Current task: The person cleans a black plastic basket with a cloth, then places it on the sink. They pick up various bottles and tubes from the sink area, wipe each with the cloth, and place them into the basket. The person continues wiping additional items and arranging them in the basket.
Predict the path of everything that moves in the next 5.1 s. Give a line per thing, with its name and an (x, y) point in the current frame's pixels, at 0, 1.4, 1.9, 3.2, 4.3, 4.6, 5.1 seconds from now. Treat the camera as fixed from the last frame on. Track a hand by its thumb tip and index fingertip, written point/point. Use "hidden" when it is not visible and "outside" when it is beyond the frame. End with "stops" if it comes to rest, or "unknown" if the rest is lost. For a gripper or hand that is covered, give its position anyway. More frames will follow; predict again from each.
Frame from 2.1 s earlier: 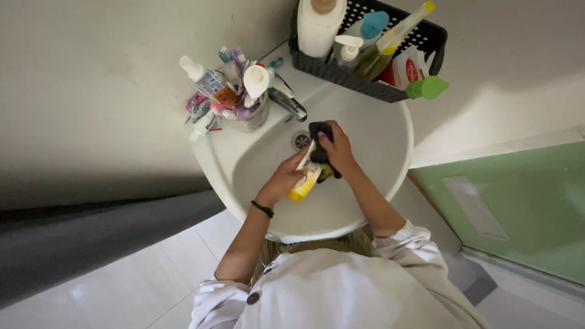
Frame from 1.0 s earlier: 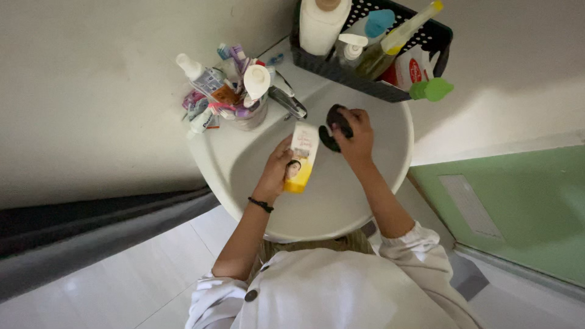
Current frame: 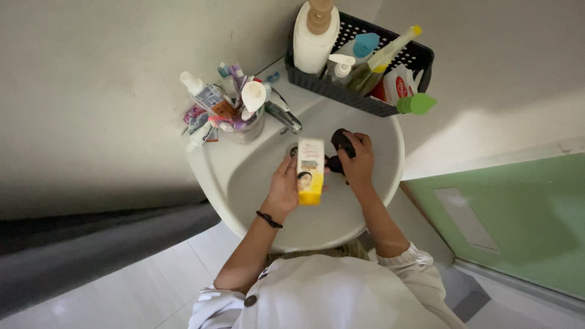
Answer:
black and olive cleaning cloth: (340, 150) (327, 161) (324, 172) (329, 172) (326, 156) (312, 169) (312, 169)
white and yellow face wash tube: (310, 171) (309, 172) (303, 184) (306, 176) (304, 165) (293, 167) (287, 164)
left hand: (289, 157)/(311, 152) (303, 188)/(309, 162) (299, 192)/(310, 165) (298, 194)/(310, 165) (290, 157)/(303, 155) (281, 162)/(291, 160) (278, 165)/(285, 162)
right hand: (341, 150)/(346, 133) (328, 154)/(328, 137) (322, 164)/(323, 148) (335, 147)/(332, 148) (326, 149)/(333, 137) (322, 143)/(326, 132) (282, 102)/(278, 97)

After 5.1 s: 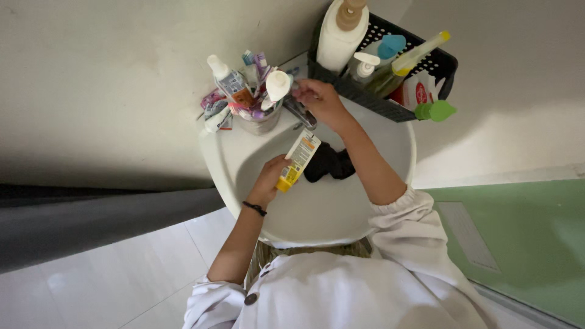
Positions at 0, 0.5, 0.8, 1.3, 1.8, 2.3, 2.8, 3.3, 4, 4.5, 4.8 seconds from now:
white and yellow face wash tube: (299, 160) (314, 154) (333, 138) (317, 147) (297, 157) (335, 137) (318, 158) (300, 162) (393, 136) (476, 75) (447, 76)
chrome faucet lever: (295, 99) (294, 104) (294, 104) (294, 104) (294, 104) (294, 104) (300, 99) (307, 96) stops
left hand: (290, 160)/(296, 158) (307, 155)/(311, 153) (313, 137)/(317, 143) (292, 143)/(294, 155) (282, 180)/(273, 162) (319, 156)/(320, 136) (300, 162)/(307, 148) (280, 178)/(282, 158) (353, 144)/(354, 121) (419, 109)/(424, 92) (429, 104)/(439, 88)
right hand: (302, 98)/(298, 92) (325, 133)/(323, 131) (354, 119)/(351, 119) (342, 128)/(336, 130) (315, 128)/(308, 126) (357, 117)/(356, 110) (313, 117)/(307, 97) (316, 129)/(310, 109) (430, 143)/(430, 134) (513, 81)/(518, 75) (472, 74)/(477, 70)

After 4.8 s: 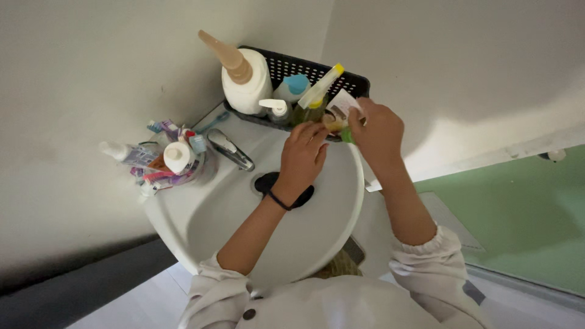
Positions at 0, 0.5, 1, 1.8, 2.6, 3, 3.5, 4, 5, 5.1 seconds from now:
black and olive cleaning cloth: (284, 189) (284, 189) (284, 189) (284, 189) (284, 189) (284, 189) (284, 189) (284, 189) (270, 201) (251, 207)
white and yellow face wash tube: (340, 110) (338, 109) (326, 118) stops
white and green Pepsodent toothpaste tube: (149, 188) (149, 188) (149, 188) (149, 188) (169, 181) (151, 187) (153, 245) (236, 227) (251, 195) (250, 195)
left hand: (325, 145)/(327, 130) (319, 140)/(329, 128) (317, 142)/(326, 125) (222, 225)/(229, 212) (147, 210)/(130, 203) (119, 225)/(106, 223) (109, 296)/(107, 288) (196, 252)/(196, 244) (241, 209)/(237, 198) (241, 207)/(240, 194)
right hand: (353, 110)/(358, 103) (347, 109)/(351, 112) (340, 113)/(350, 111) (261, 205)/(259, 193) (219, 223)/(211, 212) (210, 217)/(204, 206) (211, 221)/(203, 208) (241, 171)/(239, 163) (269, 190)/(271, 181) (246, 204)/(248, 185)

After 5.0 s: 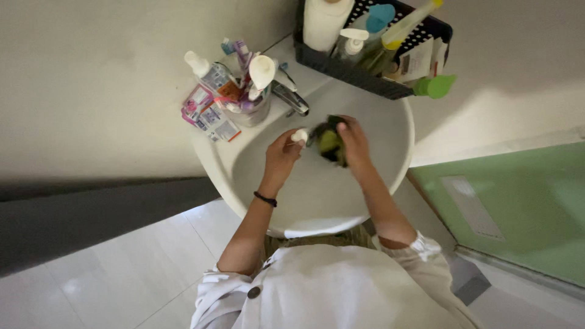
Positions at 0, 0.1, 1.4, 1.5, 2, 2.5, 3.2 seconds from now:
black and olive cleaning cloth: (330, 141) (313, 141) (307, 144) (312, 149) (324, 153) (334, 133) (337, 132)
white and green Pepsodent toothpaste tube: (301, 137) (300, 137) (292, 137) (297, 142) (305, 155) (307, 135) (299, 142)
left hand: (302, 142)/(298, 131) (302, 140)/(301, 128) (291, 138)/(297, 132) (293, 141)/(300, 134) (294, 153)/(300, 145) (296, 154)/(293, 144) (295, 160)/(290, 163)
right hand: (340, 124)/(338, 119) (318, 133)/(316, 118) (300, 144)/(302, 128) (304, 140)/(305, 129) (320, 120)/(322, 123) (333, 119)/(337, 112) (314, 131)/(314, 125)

